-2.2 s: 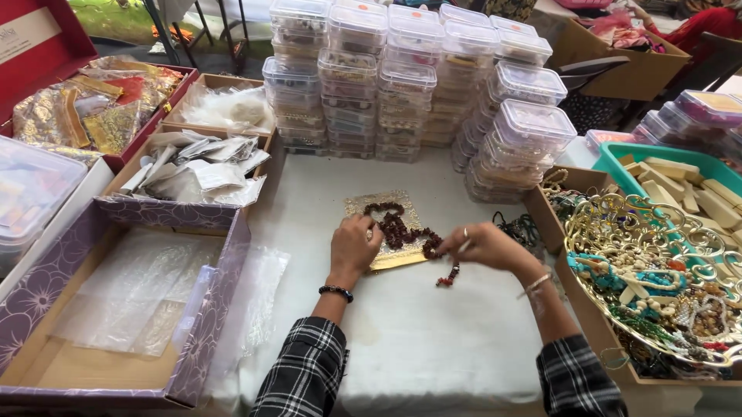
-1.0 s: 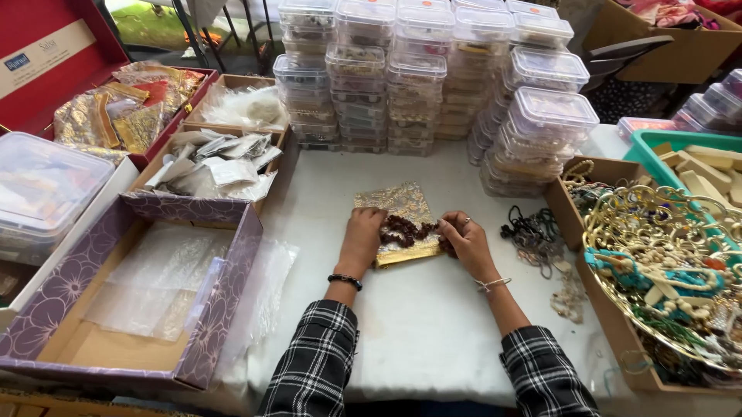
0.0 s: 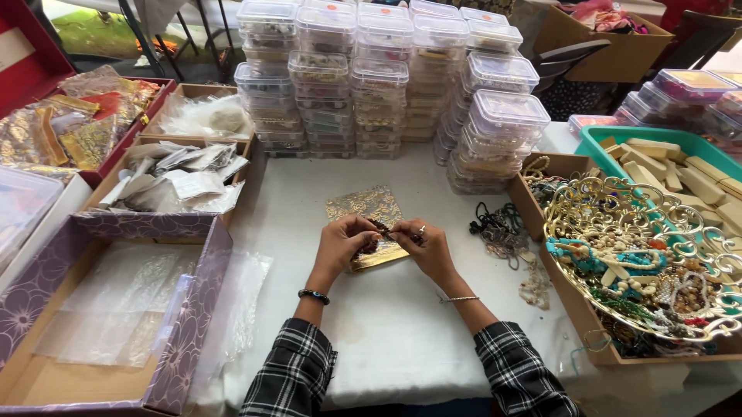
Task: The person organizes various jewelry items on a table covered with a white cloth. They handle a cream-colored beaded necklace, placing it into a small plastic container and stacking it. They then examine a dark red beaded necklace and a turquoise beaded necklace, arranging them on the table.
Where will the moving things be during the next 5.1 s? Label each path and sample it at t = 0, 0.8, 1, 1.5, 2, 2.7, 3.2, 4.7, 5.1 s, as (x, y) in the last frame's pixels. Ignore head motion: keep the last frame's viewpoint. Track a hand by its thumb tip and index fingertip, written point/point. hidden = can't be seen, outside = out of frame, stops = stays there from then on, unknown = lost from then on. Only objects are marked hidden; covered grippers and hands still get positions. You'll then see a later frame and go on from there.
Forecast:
left hand: (376, 234)/(375, 230) (377, 220)/(381, 221) (380, 223)/(384, 223) (386, 231)/(388, 227) (385, 230)/(387, 224) (388, 234)/(389, 220) (391, 236)/(396, 227) (385, 236)/(389, 225) (388, 233)/(390, 237)

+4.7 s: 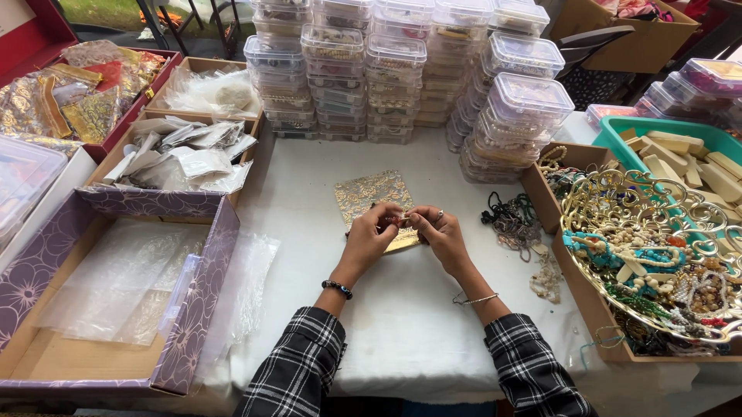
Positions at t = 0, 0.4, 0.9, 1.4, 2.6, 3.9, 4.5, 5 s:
left hand: (395, 223)/(399, 212) (398, 220)/(400, 224) (400, 227)/(404, 220) (401, 218)/(402, 230) (402, 220)/(402, 221) (405, 225)/(403, 222) (403, 219)/(402, 225) (403, 224)/(401, 219)
right hand: (414, 216)/(406, 216) (414, 219)/(409, 212) (418, 216)/(418, 210) (416, 216)/(420, 207) (417, 218)/(419, 208) stops

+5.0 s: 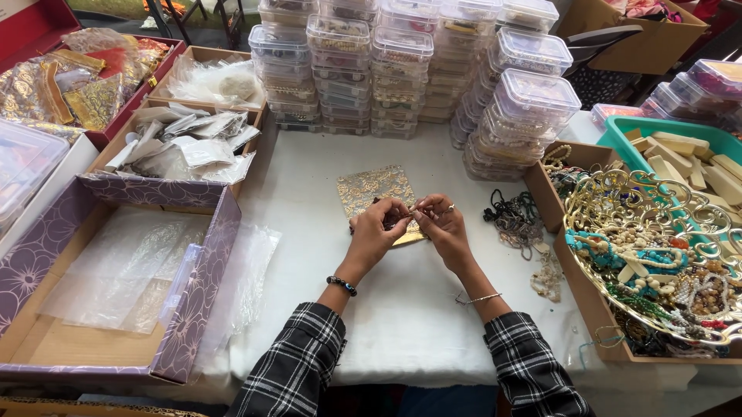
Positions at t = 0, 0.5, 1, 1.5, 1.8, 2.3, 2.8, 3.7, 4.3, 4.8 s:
dark red beaded necklace: (390, 220) (385, 214) (387, 215) (389, 214) (384, 210) (385, 212) (387, 215) (402, 223) (433, 216) (470, 244)
left hand: (408, 219)/(406, 213) (409, 216)/(407, 218) (402, 220)/(399, 219) (396, 218)/(397, 216) (393, 214)/(396, 220) (403, 214)/(402, 220) (405, 218)/(402, 217) (395, 213)/(400, 217) (354, 186)/(368, 205) (394, 228)/(390, 221)
right hand: (418, 214)/(421, 207) (418, 214)/(422, 206) (415, 216)/(414, 205) (408, 221)/(405, 212) (407, 223)/(409, 216) (411, 217)/(414, 213) (412, 217)/(413, 216) (435, 207)/(427, 214) (546, 194)/(532, 200) (563, 206)/(543, 189)

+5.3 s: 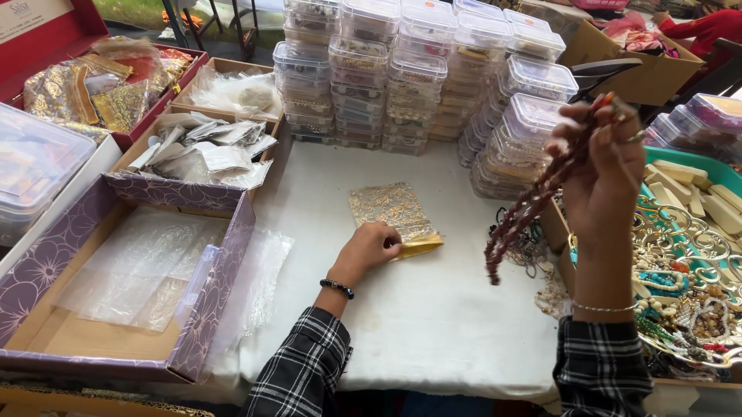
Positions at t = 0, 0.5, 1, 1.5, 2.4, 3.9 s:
dark red beaded necklace: (540, 191) (547, 132) (470, 204) (435, 238) stops
gold patterned pouch: (394, 219) (384, 220) (383, 220) (400, 213) (405, 202) (128, 84)
red hinged box with gold lettering: (83, 72) (83, 72) (83, 72) (83, 72) (83, 72) (10, 22)
left hand: (397, 246)/(398, 244) (402, 238)/(400, 238) (397, 228)/(397, 229) (379, 203)/(396, 207) (390, 210)/(385, 189) (79, 7)/outside
right hand: (606, 132)/(601, 125) (635, 34)/(632, 32) (479, 134)/(481, 131) (418, 221)/(420, 169) (442, 198)/(442, 180) (154, 81)/(141, 69)

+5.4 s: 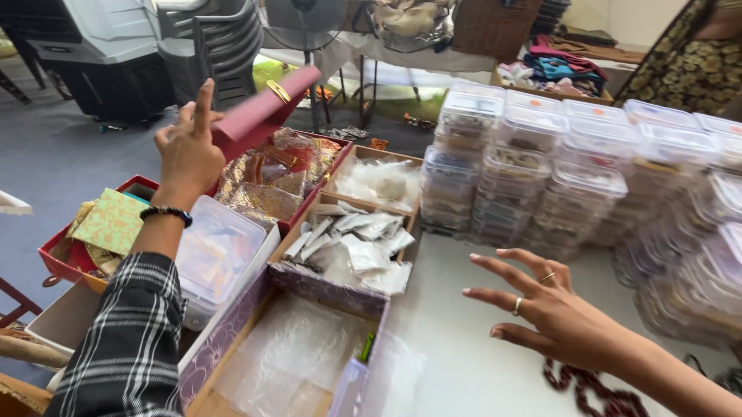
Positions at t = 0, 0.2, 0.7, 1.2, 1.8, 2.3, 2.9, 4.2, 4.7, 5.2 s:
dark red beaded necklace: (594, 389) (594, 389) (580, 376) (590, 396) (575, 387) (536, 359) (541, 366) (537, 372) (559, 374) (515, 249)
red hinged box with gold lettering: (269, 151) (287, 173) stops
left hand: (208, 145)/(206, 78) (281, 146)/(274, 77) (555, 323)/(543, 310) (555, 363)/(541, 351) (503, 341)/(509, 345) (467, 324)/(454, 287) (504, 350)/(501, 340) (516, 336)/(504, 331) (503, 325)/(489, 312) (506, 345)/(497, 330)
right hand: (491, 330)/(462, 288) (548, 370)/(523, 319) (589, 384)/(593, 350) (657, 358)/(645, 349) (683, 389)/(671, 406) (623, 390)/(635, 353) outside (533, 370)/(547, 355) (574, 361)/(552, 342) (520, 239)/(504, 220)

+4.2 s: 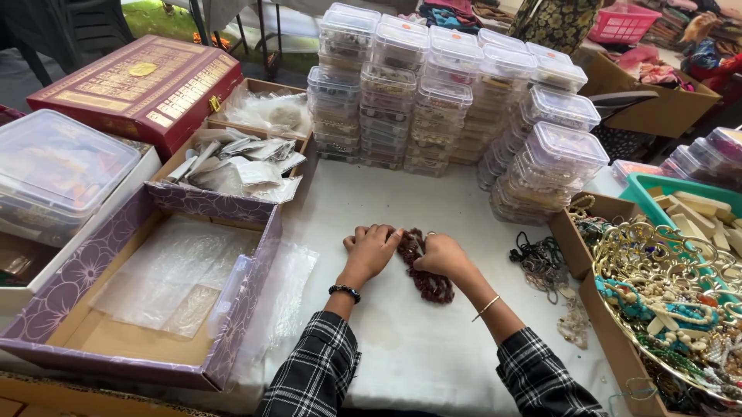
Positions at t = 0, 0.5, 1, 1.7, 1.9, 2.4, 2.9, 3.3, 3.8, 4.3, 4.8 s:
dark red beaded necklace: (424, 266) (428, 252) (392, 156) (334, 190) stops
cream beaded necklace: (663, 315) (663, 315) (663, 315) (663, 315) (663, 315) (664, 291) (669, 154) (470, 296) (461, 290) (447, 286) (423, 274)
turquoise beaded necklace: (650, 308) (650, 308) (650, 308) (650, 308) (650, 308) (650, 308) (650, 308) (656, 325) (716, 230) (474, 287) (471, 270)
left hand: (401, 235)/(395, 236) (391, 228)/(382, 221) (396, 246)/(389, 236) (396, 245)/(391, 237) (397, 250)/(393, 241) (398, 253)/(393, 241) (405, 248)/(400, 237) (458, 316)/(460, 268) (441, 269)/(446, 258) (428, 250)/(434, 246) (395, 236)/(398, 231)
right hand: (419, 264)/(432, 251) (435, 235)/(423, 227) (392, 143)/(380, 129) (496, 201)/(471, 179) (634, 275)/(610, 251) (684, 276)/(689, 269) outside (682, 334)/(706, 323) outside (610, 203)/(598, 186) (490, 262)/(481, 246)

